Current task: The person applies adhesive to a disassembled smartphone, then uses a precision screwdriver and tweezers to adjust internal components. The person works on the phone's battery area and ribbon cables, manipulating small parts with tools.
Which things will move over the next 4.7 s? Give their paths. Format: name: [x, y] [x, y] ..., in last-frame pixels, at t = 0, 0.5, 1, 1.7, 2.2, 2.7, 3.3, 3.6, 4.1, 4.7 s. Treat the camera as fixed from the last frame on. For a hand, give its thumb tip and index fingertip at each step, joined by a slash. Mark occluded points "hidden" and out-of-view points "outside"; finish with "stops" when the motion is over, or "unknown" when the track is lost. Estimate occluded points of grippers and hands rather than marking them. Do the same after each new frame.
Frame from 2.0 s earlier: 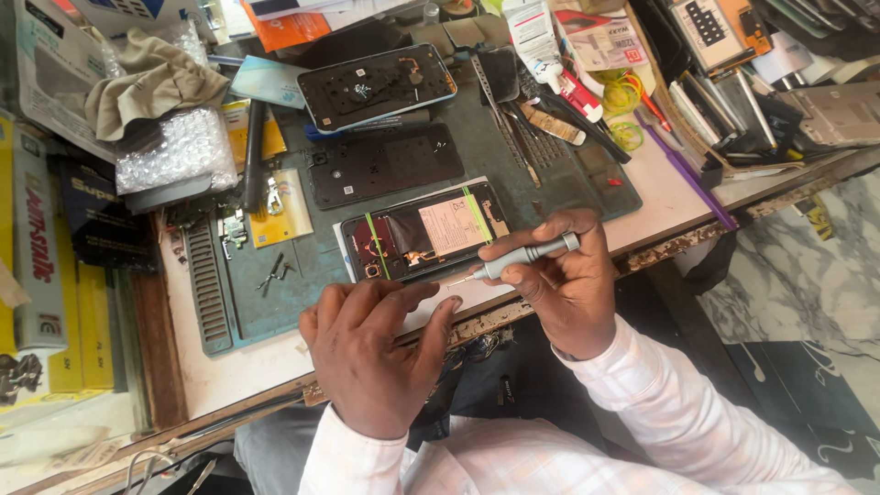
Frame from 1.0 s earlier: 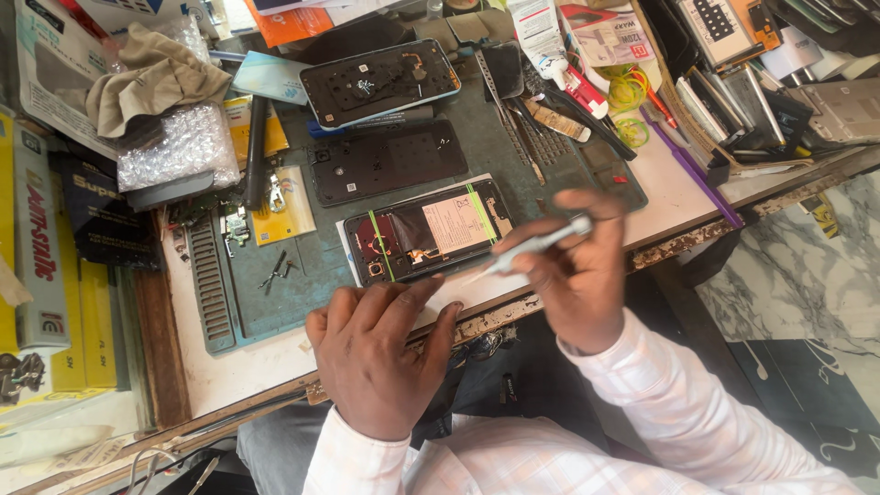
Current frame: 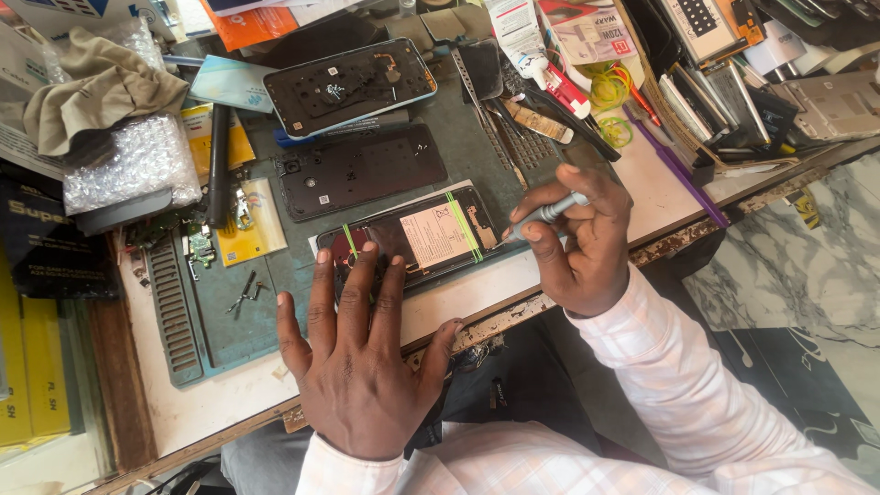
grey precision screwdriver: [546, 213] [539, 215] [519, 219] [507, 224] [510, 224] [511, 223] [508, 223] [509, 222] [504, 199] [451, 247]
left hand: [453, 325]/[395, 264] [460, 327]/[400, 271] [458, 325]/[400, 268] [456, 324]/[398, 267] [458, 325]/[349, 244] [460, 323]/[361, 242] [456, 325]/[362, 246] [457, 323]/[363, 244] [454, 321]/[370, 248] [443, 315]/[383, 265]
right hand: [529, 230]/[568, 170] [521, 234]/[554, 171] [513, 243]/[524, 176] [497, 248]/[500, 177] [497, 252]/[494, 180] [499, 248]/[496, 179] [496, 248]/[494, 177] [501, 242]/[507, 172] [498, 224]/[484, 168] [443, 259]/[432, 246]

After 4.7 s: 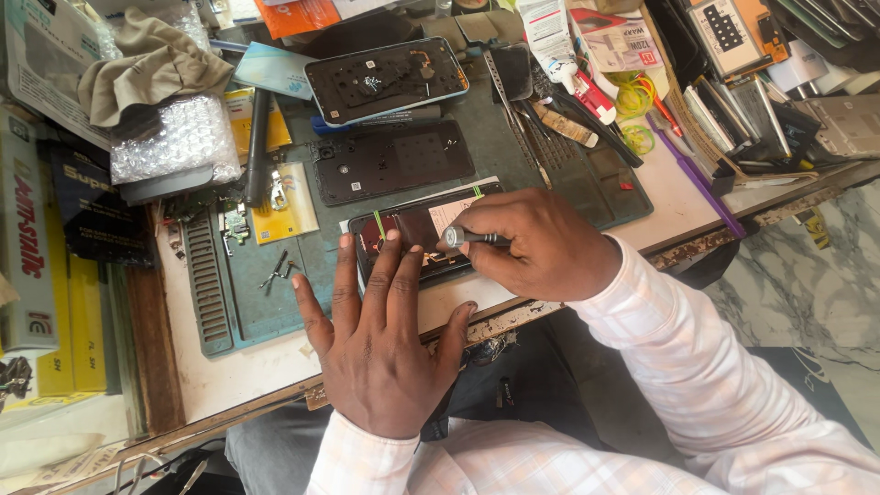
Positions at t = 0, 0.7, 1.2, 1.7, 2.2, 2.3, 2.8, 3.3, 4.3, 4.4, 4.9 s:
grey precision screwdriver: [478, 238] [525, 227] [491, 289] [488, 291] [481, 297] [480, 297] [482, 300] [477, 298] [466, 266] [450, 264] [433, 243]
left hand: [467, 303]/[412, 251] [461, 302]/[406, 253] [453, 299]/[404, 252] [453, 298]/[409, 255] [454, 299]/[409, 252] [455, 299]/[410, 253] [455, 298]/[412, 255] [455, 299]/[412, 257] [443, 300]/[388, 244] [439, 299]/[387, 244] [444, 308]/[389, 244]
right hand: [470, 249]/[460, 236] [532, 235]/[517, 214] [494, 303]/[492, 270] [481, 306]/[479, 274] [470, 315]/[473, 278] [468, 319]/[472, 281] [470, 324]/[473, 286] [463, 324]/[466, 284] [469, 264]/[453, 242] [460, 267]/[449, 246] [461, 242]/[453, 222]

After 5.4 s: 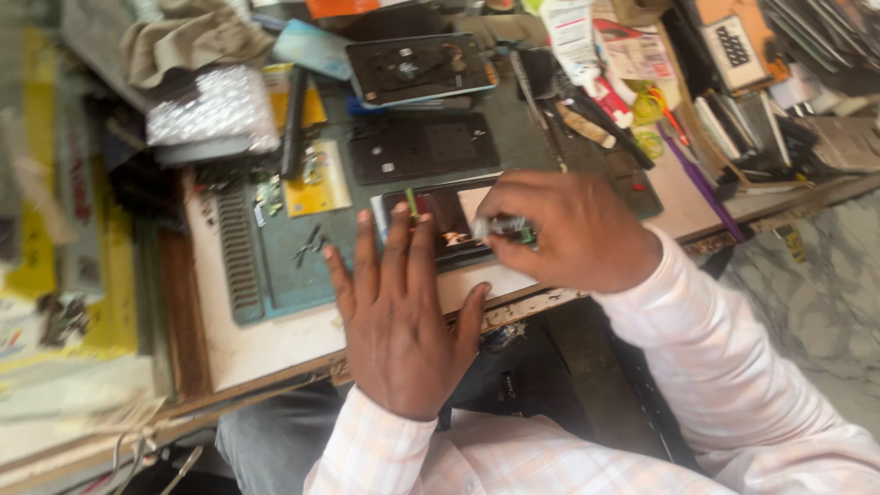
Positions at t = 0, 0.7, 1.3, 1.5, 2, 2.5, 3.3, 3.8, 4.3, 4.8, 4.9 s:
grey precision screwdriver: [506, 226] [618, 181] [597, 174] stops
metal tweezers: [539, 113] [539, 113] [539, 113] [539, 113] [537, 110] [549, 86] [594, 46] [669, 109] [545, 272] stops
left hand: [480, 286]/[419, 215] [480, 291]/[426, 223] [482, 287]/[431, 221] [482, 288]/[433, 222] [478, 287]/[429, 224] [477, 286]/[429, 226] [478, 287]/[432, 226] stops
right hand: [496, 241]/[495, 220] [590, 193]/[599, 171] [575, 150]/[582, 137] [531, 75]/[551, 73] [516, 76]/[549, 80] [530, 63]/[555, 68] [587, 37]/[588, 36] [641, 130]/[652, 105] [505, 266]/[515, 249] stops

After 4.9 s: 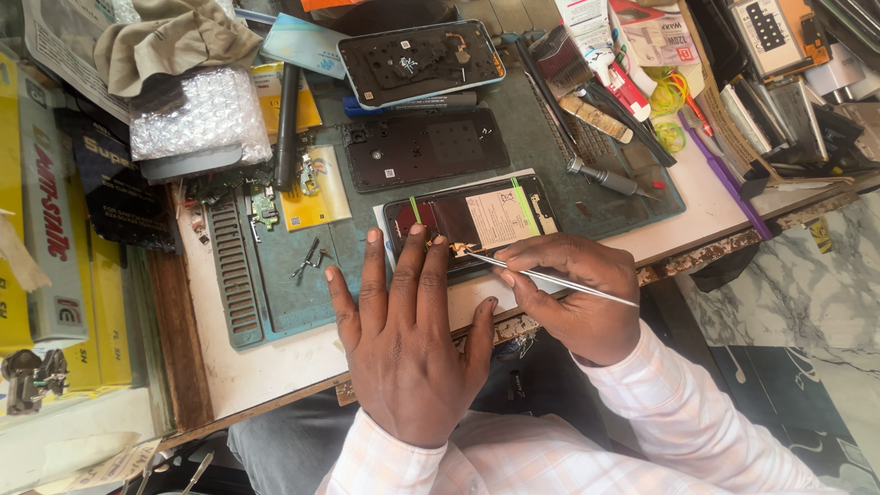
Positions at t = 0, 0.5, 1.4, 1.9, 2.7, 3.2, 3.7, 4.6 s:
metal tweezers: [553, 279] [537, 307] [536, 306] [534, 304] [529, 307] [524, 309] [526, 307] [552, 292]
left hand: [484, 303]/[435, 242] [485, 301]/[437, 242] [486, 299]/[442, 240] [485, 298]/[455, 252] stops
right hand: [511, 276]/[514, 261] [502, 289]/[515, 283] [500, 289]/[514, 281] [498, 284]/[513, 276] [498, 292]/[508, 283] [494, 291]/[501, 281] [495, 286]/[506, 282] [511, 274]/[524, 262]

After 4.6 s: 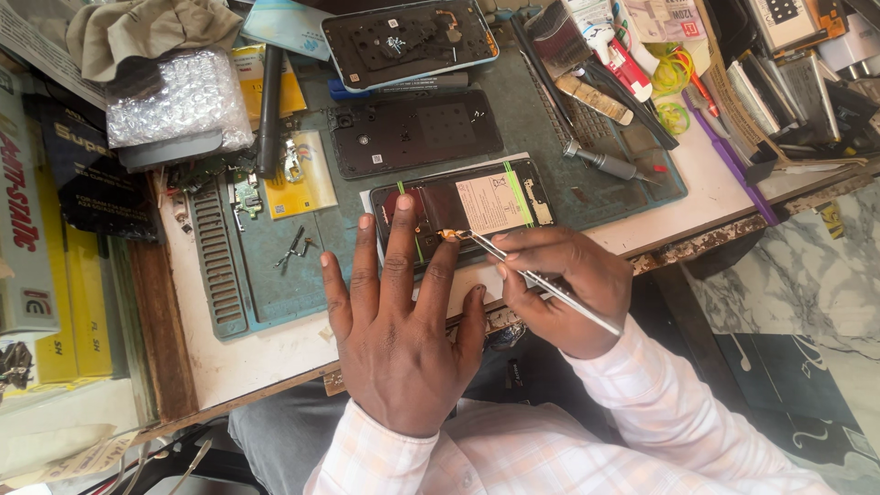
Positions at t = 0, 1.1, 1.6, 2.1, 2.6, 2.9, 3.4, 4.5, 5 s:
metal tweezers: [545, 283] [551, 268] [556, 259] [564, 247] [560, 241] [558, 240] [546, 275] [528, 293] [529, 294]
right hand: [503, 265]/[515, 252] [508, 260]/[516, 246] [508, 259]/[515, 245] [516, 252]/[524, 236] [514, 251]/[521, 234] [513, 251]/[522, 233] [503, 266]/[514, 251] [490, 274]/[504, 263] [491, 274]/[507, 261]

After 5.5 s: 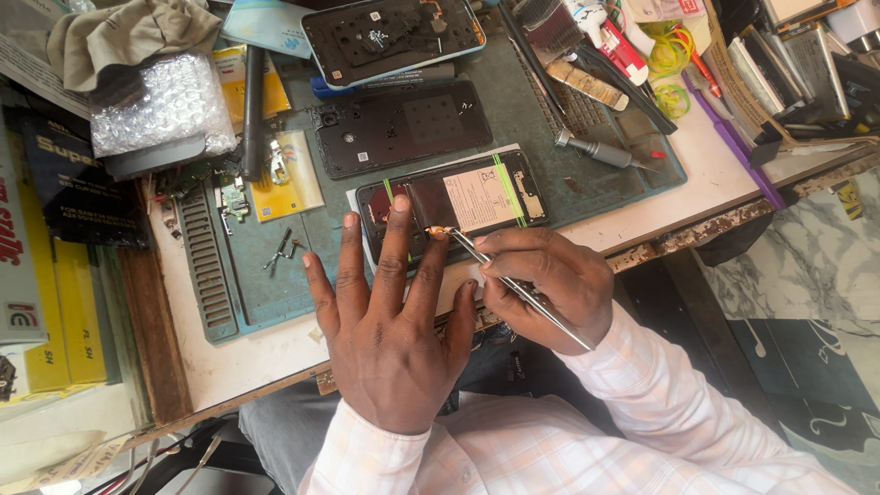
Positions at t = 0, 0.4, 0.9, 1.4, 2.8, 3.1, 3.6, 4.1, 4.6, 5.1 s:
metal tweezers: [523, 290] [546, 264] [504, 150] [477, 144] [455, 147] [456, 144] stops
right hand: [486, 270]/[495, 261] [499, 259]/[507, 240] [487, 175]/[484, 154] [457, 168]/[471, 150] [434, 167]/[447, 154] [435, 163]/[449, 160] [434, 168]/[449, 163] [437, 164]/[453, 162] [438, 161]/[455, 160] [442, 160]/[458, 162]

